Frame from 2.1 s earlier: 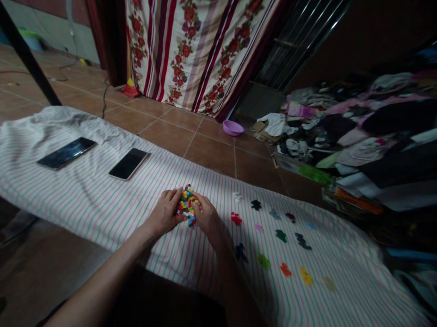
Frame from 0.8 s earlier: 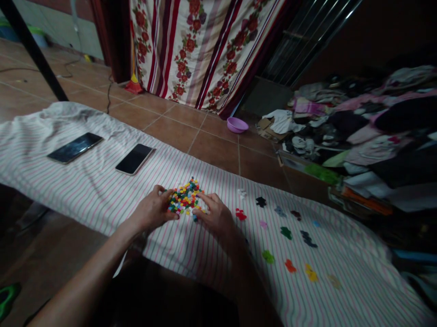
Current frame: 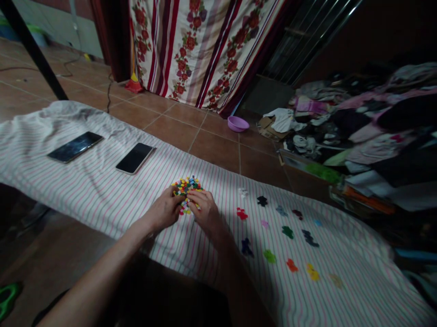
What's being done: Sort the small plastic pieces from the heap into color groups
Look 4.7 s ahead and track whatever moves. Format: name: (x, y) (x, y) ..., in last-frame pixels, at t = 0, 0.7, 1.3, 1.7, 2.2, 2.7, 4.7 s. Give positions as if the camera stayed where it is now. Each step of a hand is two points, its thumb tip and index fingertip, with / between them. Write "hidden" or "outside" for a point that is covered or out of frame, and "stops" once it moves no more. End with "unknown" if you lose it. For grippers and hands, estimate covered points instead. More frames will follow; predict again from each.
left hand: (179, 206)/(187, 198) (172, 198)/(178, 198) (174, 198)/(178, 198) (175, 199)/(178, 198) (176, 200)/(177, 197) stops
right hand: (188, 202)/(184, 197) (196, 193)/(189, 191) (191, 188)/(188, 189) (193, 191)/(192, 194) (195, 197)/(196, 199) (195, 203)/(196, 203) (349, 299)/(342, 293)

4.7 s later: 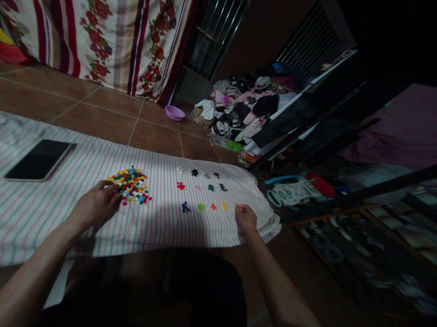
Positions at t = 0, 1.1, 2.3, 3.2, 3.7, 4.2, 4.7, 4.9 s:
small red plastic piece: hidden (150, 198) (178, 185) (183, 182) (183, 182) hidden hidden hidden
left hand: (118, 193)/(119, 190) (112, 199)/(113, 197) stops
right hand: (239, 210)/(237, 209) (157, 205)/(152, 201) (182, 190)/(178, 187) (187, 186)/(182, 183) (187, 185)/(182, 182) (155, 195)/(149, 196) (151, 198)/(144, 197) (151, 197)/(145, 196)

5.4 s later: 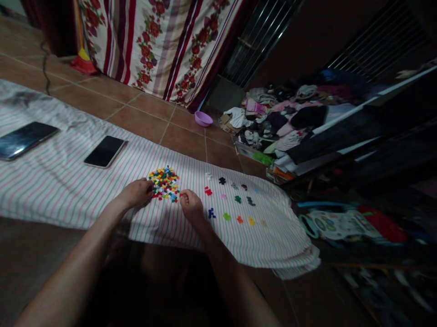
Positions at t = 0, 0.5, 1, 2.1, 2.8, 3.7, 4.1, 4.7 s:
small red plastic piece: (181, 194) (202, 192) (212, 190) (210, 189) hidden hidden hidden hidden
small red plastic piece: hidden hidden hidden hidden hidden (176, 202) (192, 195) (209, 188)
right hand: (184, 198)/(180, 197) (204, 195)/(201, 193) (216, 191)/(212, 188) (214, 191)/(209, 189) (188, 196)/(183, 194) (180, 205)/(176, 201) (196, 200)/(191, 197) (212, 190)/(209, 188)

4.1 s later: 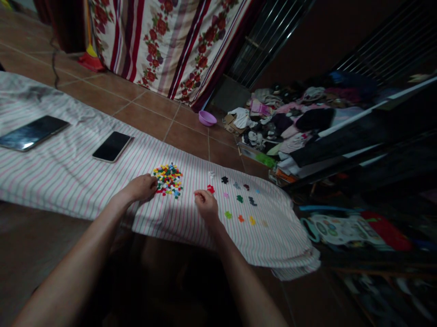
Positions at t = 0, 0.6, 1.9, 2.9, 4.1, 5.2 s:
small red plastic piece: (195, 193) (212, 187) hidden hidden hidden hidden
small red plastic piece: hidden hidden hidden (178, 190) (209, 187) (207, 187)
right hand: (199, 197)/(194, 195) (215, 188)/(212, 186) (183, 192)/(177, 189) (180, 192)/(176, 192) (211, 190)/(208, 188) (209, 190)/(204, 187)

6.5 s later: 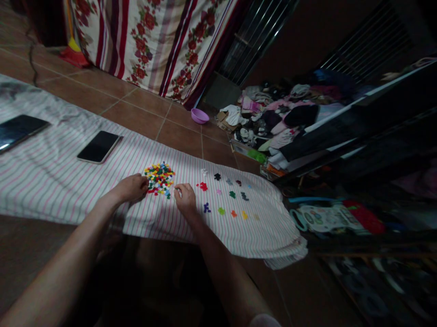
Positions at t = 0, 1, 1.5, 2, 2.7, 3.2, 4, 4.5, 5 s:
heap of multicolored plastic pieces: (159, 179) (159, 179) (159, 179) (159, 179) (159, 179) (159, 179) (159, 179) (167, 177) (170, 178)
small green plastic piece: (175, 188) (234, 194) (236, 193) (236, 192) hidden hidden hidden hidden hidden
left hand: (146, 185)/(145, 189) (147, 184)/(145, 189) (147, 184)/(145, 188) (147, 183)/(145, 188) (144, 186)/(146, 187) (144, 185)/(144, 188) (149, 192)/(141, 175) (168, 174)/(165, 162) (174, 190)/(176, 177)
right hand: (177, 191)/(173, 190) (236, 195)/(233, 191) (237, 199)/(233, 192) (236, 199)/(234, 191) (174, 191)/(170, 188) (161, 190)/(158, 186) (164, 188)/(160, 184) (177, 184)/(174, 178) (182, 184)/(178, 178)

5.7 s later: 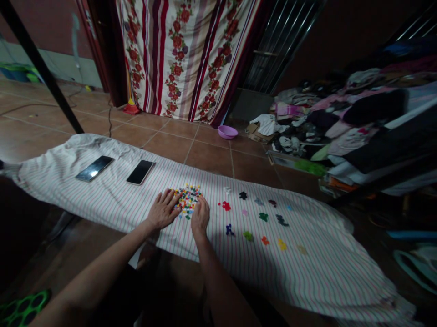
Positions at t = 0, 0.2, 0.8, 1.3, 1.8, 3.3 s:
left hand: (179, 210)/(180, 196) (180, 204)/(181, 193) (165, 207)/(168, 195) stops
right hand: (200, 203)/(196, 198) (200, 204)/(196, 198) (190, 206)/(187, 203) (176, 210)/(172, 209) (176, 210)/(174, 208) (248, 211)/(243, 207)

